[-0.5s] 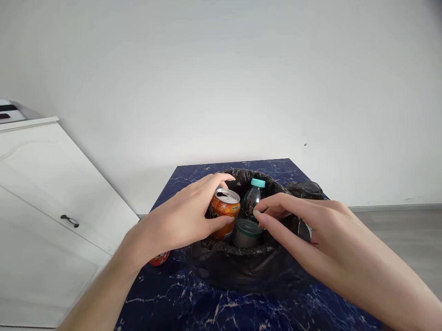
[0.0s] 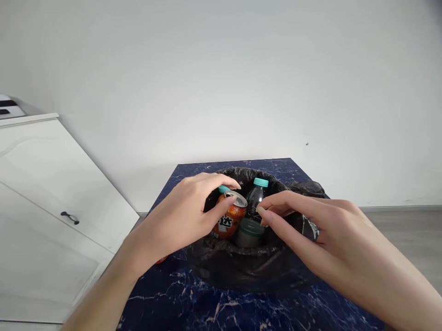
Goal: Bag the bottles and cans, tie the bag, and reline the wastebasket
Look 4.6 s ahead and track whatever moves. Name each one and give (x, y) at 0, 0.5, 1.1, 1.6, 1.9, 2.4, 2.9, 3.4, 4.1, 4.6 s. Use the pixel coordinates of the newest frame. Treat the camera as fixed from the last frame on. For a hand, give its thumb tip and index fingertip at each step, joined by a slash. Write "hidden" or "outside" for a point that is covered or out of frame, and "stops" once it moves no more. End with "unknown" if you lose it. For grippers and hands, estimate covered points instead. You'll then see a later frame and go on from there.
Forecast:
orange Mirinda can: (151, 251) (151, 251) (151, 251) (142, 232) (138, 224) (175, 183) (256, 206) (263, 212) stops
left hand: (238, 195)/(240, 188) (228, 195)/(231, 194) (162, 211)/(151, 200) unknown
right hand: (263, 212)/(258, 217) (261, 214)/(256, 220) (264, 215)/(265, 225) (267, 214)/(267, 225) (268, 215)/(269, 223) (277, 208)/(273, 214) (301, 196)/(292, 194) (302, 193)/(294, 194) (313, 182)/(306, 186) (288, 185)/(284, 192)

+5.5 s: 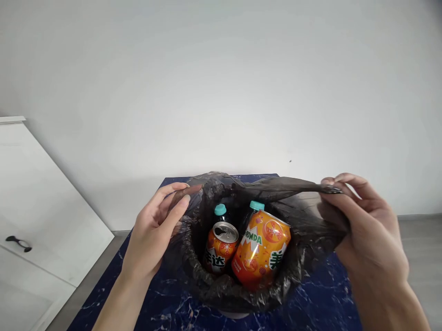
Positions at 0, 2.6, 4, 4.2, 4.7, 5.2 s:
black trash bag with bottles and cans: (249, 246) (241, 243) (246, 231) (243, 230) stops
left hand: (193, 195)/(188, 191) (150, 209)/(140, 205) (162, 195)/(150, 193) (161, 194)/(147, 187) (170, 239)/(196, 209) (171, 204)/(187, 201)
right hand: (319, 184)/(335, 188) (296, 256)/(282, 238) (344, 187)/(343, 184) (403, 173)/(382, 165) unknown

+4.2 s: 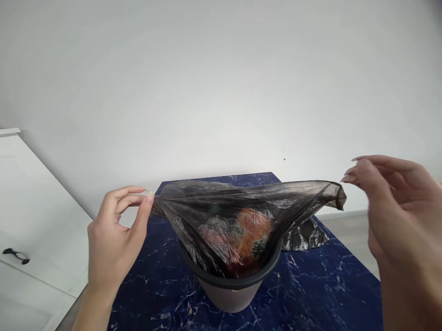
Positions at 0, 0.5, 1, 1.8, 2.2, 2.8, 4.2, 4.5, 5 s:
black trash bag with bottles and cans: (233, 226) (234, 227) (233, 226) (233, 225) (237, 244) (242, 246) (255, 236) (250, 243) (252, 242)
left hand: (155, 196)/(142, 190) (164, 236)/(190, 209) (165, 205)/(182, 203) (169, 167)/(190, 179) (179, 168)/(187, 197) (205, 196)/(215, 231) (276, 217)/(274, 247) (213, 186)/(242, 203) (249, 209)/(235, 258)

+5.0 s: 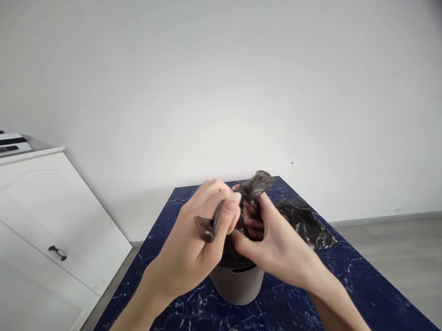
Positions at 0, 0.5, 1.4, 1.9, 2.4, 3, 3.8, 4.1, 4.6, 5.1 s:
black trash bag with bottles and cans: (240, 225) (226, 217) (240, 232) (241, 224) (235, 219) (234, 222) (230, 229) (232, 226) (235, 231) (232, 233)
left hand: (233, 199)/(225, 233) (310, 251)/(299, 248) (258, 258)/(239, 237) (242, 229)/(256, 235) (225, 214)/(235, 228) (225, 223)/(233, 235) (220, 224)/(225, 245) (238, 235)/(244, 246) (239, 239)/(248, 242) (229, 232)/(238, 239)
right hand: (230, 238)/(235, 205) (241, 258)/(239, 236) (254, 223)/(248, 210) (246, 197)/(238, 206) (264, 187)/(247, 194) (241, 197)/(240, 211) (209, 255)/(209, 213) (224, 214)/(230, 236) (245, 220)/(237, 240) (268, 250)/(238, 248)

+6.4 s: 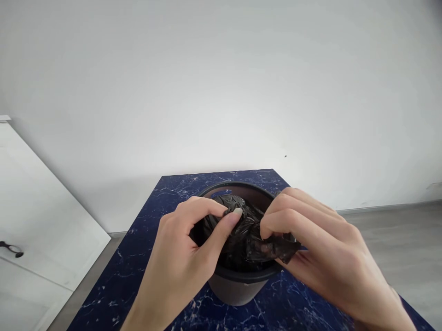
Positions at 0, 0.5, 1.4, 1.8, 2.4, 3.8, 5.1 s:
black trash bag with bottles and cans: (239, 235) (235, 229) (228, 223) (229, 222) (232, 231) (434, 299) (371, 307)
left hand: (236, 212)/(233, 224) (215, 202)/(204, 217) (196, 200)/(192, 195) (192, 228)/(190, 196) (205, 285)/(204, 199) (228, 277)/(206, 253) (209, 286)/(206, 241)
right hand: (275, 227)/(273, 245) (286, 253)/(277, 240) (243, 235)/(239, 220) (245, 229)/(243, 231) (247, 244)/(247, 246) outside (302, 252)/(297, 245)

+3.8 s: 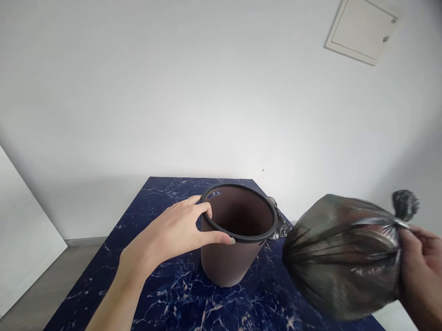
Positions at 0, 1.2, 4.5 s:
black trash bag with bottles and cans: (345, 257) (318, 280) (318, 280)
empty black trash bag: (280, 222) (280, 222) outside
left hand: (231, 235)/(210, 228) (227, 227)/(220, 208) outside
right hand: (399, 228)/(388, 229) (274, 238)/(271, 235) outside

